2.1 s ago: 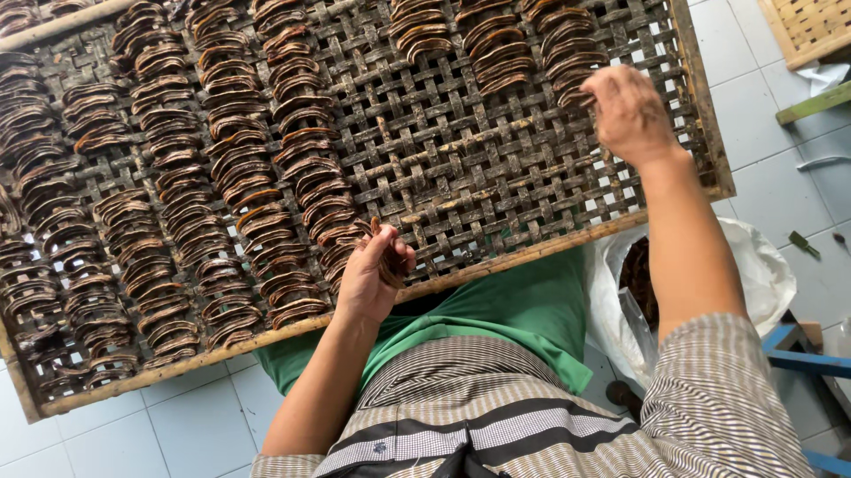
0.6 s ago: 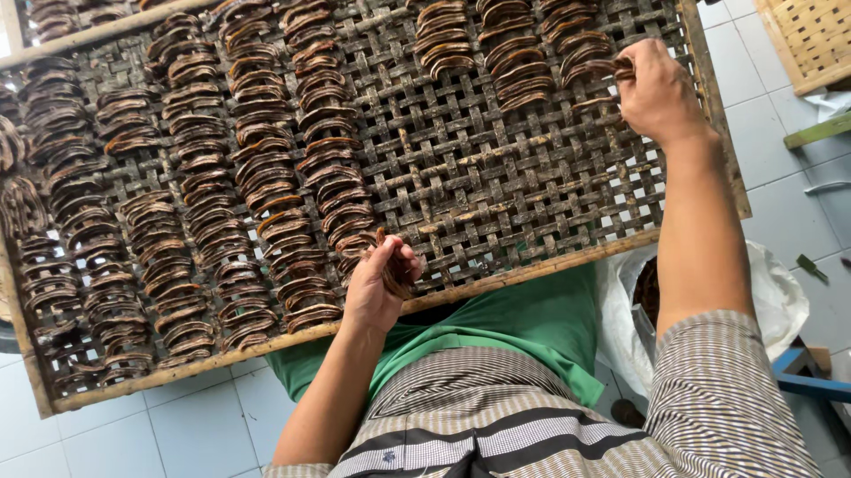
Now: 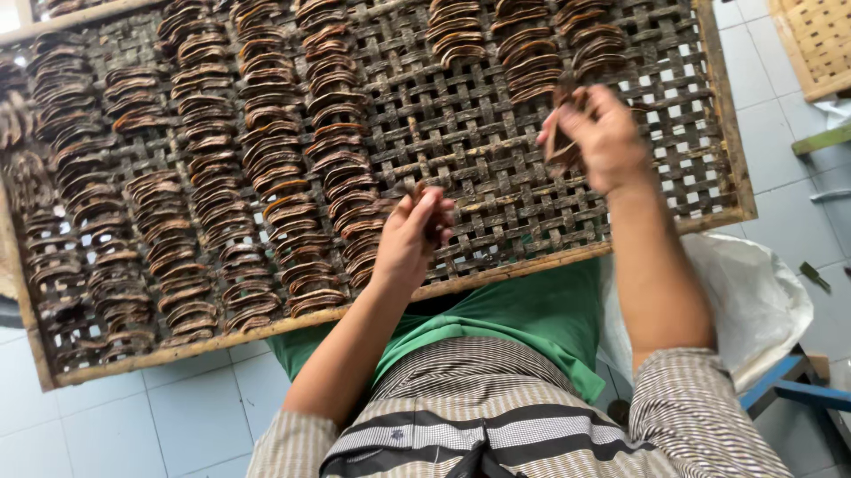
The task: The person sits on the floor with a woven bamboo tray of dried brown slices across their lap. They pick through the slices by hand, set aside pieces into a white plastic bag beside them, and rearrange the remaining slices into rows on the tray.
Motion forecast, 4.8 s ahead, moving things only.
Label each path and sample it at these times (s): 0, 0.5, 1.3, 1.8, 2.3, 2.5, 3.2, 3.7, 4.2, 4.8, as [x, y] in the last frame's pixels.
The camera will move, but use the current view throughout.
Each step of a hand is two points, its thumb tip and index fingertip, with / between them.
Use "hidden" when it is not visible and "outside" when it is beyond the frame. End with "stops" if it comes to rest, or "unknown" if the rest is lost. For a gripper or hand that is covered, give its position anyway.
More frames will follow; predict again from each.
bunch of dried brown slices: [431, 219] [400, 195] [701, 310] [660, 292] hidden hidden hidden hidden hidden hidden
left hand: [429, 197]/[436, 195] [396, 168]/[413, 171] [582, 283]/[595, 259] [592, 308]/[603, 283] [670, 372]/[694, 362] [643, 327]/[616, 320] [628, 319]/[636, 307] [613, 319]/[601, 299] [388, 278]/[384, 277] [390, 281]/[384, 271]
right hand: [561, 106]/[562, 105] [490, 160]/[490, 166] [698, 282]/[688, 286] [610, 261]/[616, 251] [743, 261]/[801, 238] [673, 312]/[673, 307] [701, 389]/[696, 375] [637, 190]/[640, 185] [639, 114]/[644, 114] [613, 68]/[617, 65]

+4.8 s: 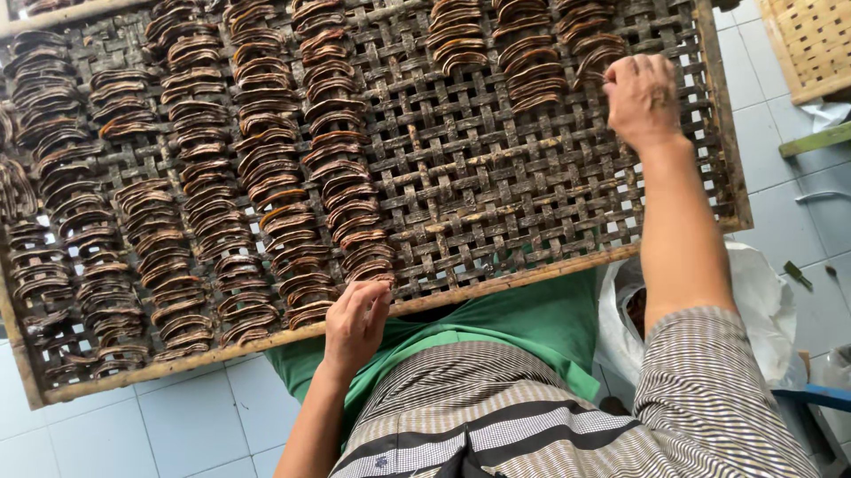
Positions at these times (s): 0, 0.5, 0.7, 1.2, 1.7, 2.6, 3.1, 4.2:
bunch of dried brown slices: [597, 56] [587, 45] [583, 48] [490, 168] [427, 212] [427, 320] [391, 136] outside
left hand: [388, 294]/[382, 284] [408, 293]/[405, 282] [412, 296]/[410, 285] [451, 217]/[438, 179] [419, 190]/[426, 185] [445, 341]/[455, 311] [404, 134]/[402, 128] outside
right hand: [612, 75]/[617, 73] [603, 42]/[597, 44] [596, 45]/[593, 42] [491, 176]/[486, 181] [543, 103]/[534, 100] [593, 5]/outside outside outside

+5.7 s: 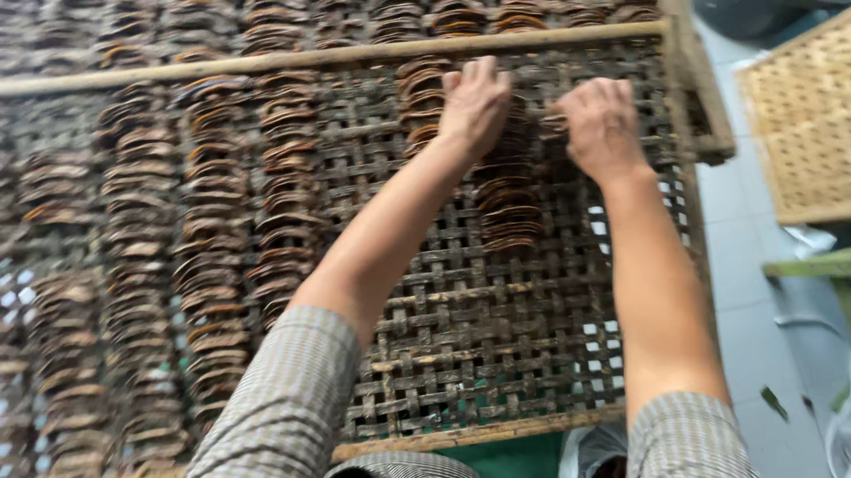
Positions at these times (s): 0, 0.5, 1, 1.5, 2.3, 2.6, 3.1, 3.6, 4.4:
white plastic bag: [594, 454] [594, 454] [594, 454] [594, 454] [594, 454] [594, 454] outside outside outside
bunch of dried brown slices: [505, 106] [475, 95] [392, 234] [357, 330] [426, 375] outside [607, 440] hidden hidden
left hand: [496, 97]/[497, 88] [487, 99]/[476, 89] [390, 211]/[397, 212] [348, 309]/[366, 292] [382, 341]/[436, 322] outside/[588, 425] outside outside [490, 399]/[495, 383]
right hand: [575, 116]/[560, 108] [552, 149]/[536, 120] [503, 144]/[512, 113] [400, 306]/[408, 289] [406, 415]/[429, 347] outside/[627, 457] [592, 444]/[594, 437] [551, 477]/[547, 449] [579, 233]/[565, 219]

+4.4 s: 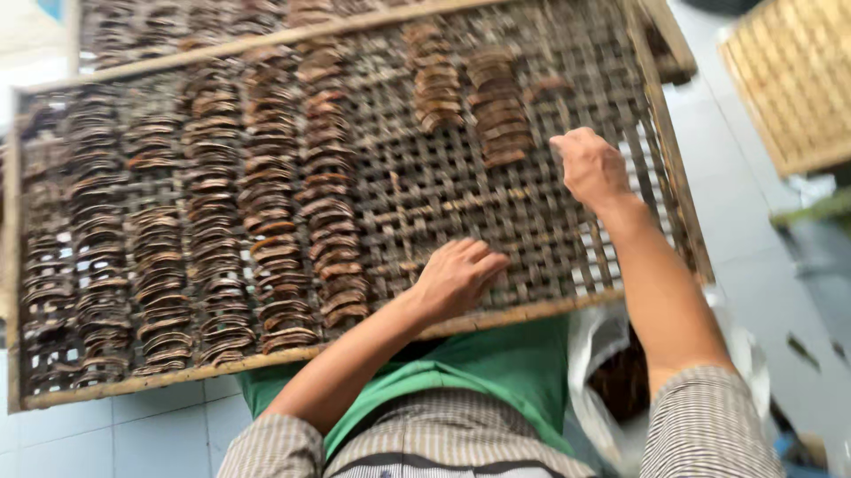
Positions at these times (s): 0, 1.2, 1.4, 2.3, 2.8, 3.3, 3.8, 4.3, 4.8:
thick bundle of curved dried slices: [499, 113] [483, 83] [482, 87] [493, 119] [486, 121] [489, 125] [483, 134] [404, 232] [362, 260]
left hand: [501, 277]/[504, 262] [375, 308]/[377, 290] [382, 311]/[385, 294] [385, 322]/[385, 306] [372, 321]/[373, 304] [365, 317]/[366, 299] [366, 310]/[367, 293] [423, 238]/[396, 206] [372, 241]/[381, 234]
right hand: [567, 148]/[554, 139] [490, 60]/[479, 52] [490, 59]/[480, 54] [503, 94]/[490, 84] [499, 105]/[492, 94] [507, 119]/[497, 100] [505, 120]/[503, 115] [399, 245]/[405, 220] [490, 142]/[484, 130]

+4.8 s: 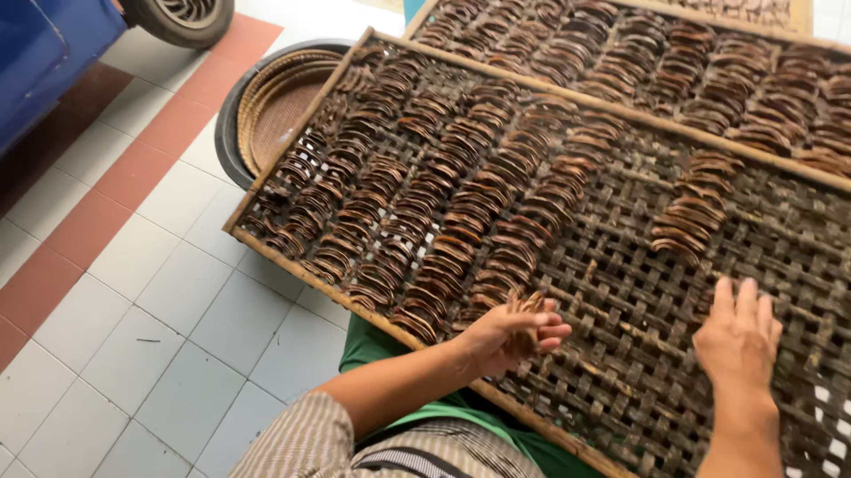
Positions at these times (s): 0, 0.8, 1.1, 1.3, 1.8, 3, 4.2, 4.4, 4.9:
thick bundle of curved dried slices: [524, 323] [474, 320] [512, 331] [528, 338] [519, 327] [526, 328] [496, 297] stops
left hand: [544, 314]/[552, 312] [486, 314]/[494, 310] [532, 336]/[537, 328] [555, 354]/[553, 343] [538, 337]/[536, 334] [536, 325]/[555, 321] [511, 300]/[520, 292] stops
right hand: [717, 306]/[719, 291] [713, 330]/[721, 329] [616, 347]/[625, 332] [561, 367]/[566, 351] [535, 358]/[552, 344] [529, 351]/[536, 333] [688, 254]/[680, 239] [693, 255]/[681, 245] [694, 235]/[695, 230]

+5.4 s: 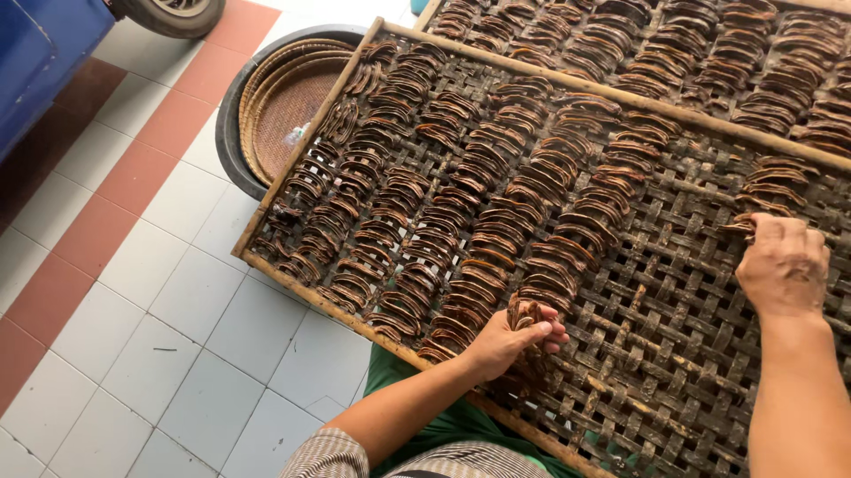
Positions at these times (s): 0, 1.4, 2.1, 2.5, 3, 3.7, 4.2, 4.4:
thick bundle of curved dried slices: [528, 323] [604, 349] [567, 296] stops
left hand: [545, 325]/[555, 317] [609, 357]/[624, 357] [590, 318]/[598, 310] [585, 311]/[586, 289] [589, 314]/[588, 289] stops
right hand: [768, 238]/[760, 228] [619, 363]/[630, 329] [780, 282]/[787, 281] [782, 237]/[776, 228] [777, 223]/[787, 213] [807, 192]/[789, 170] [802, 167]/[772, 158] [802, 163]/[779, 159]

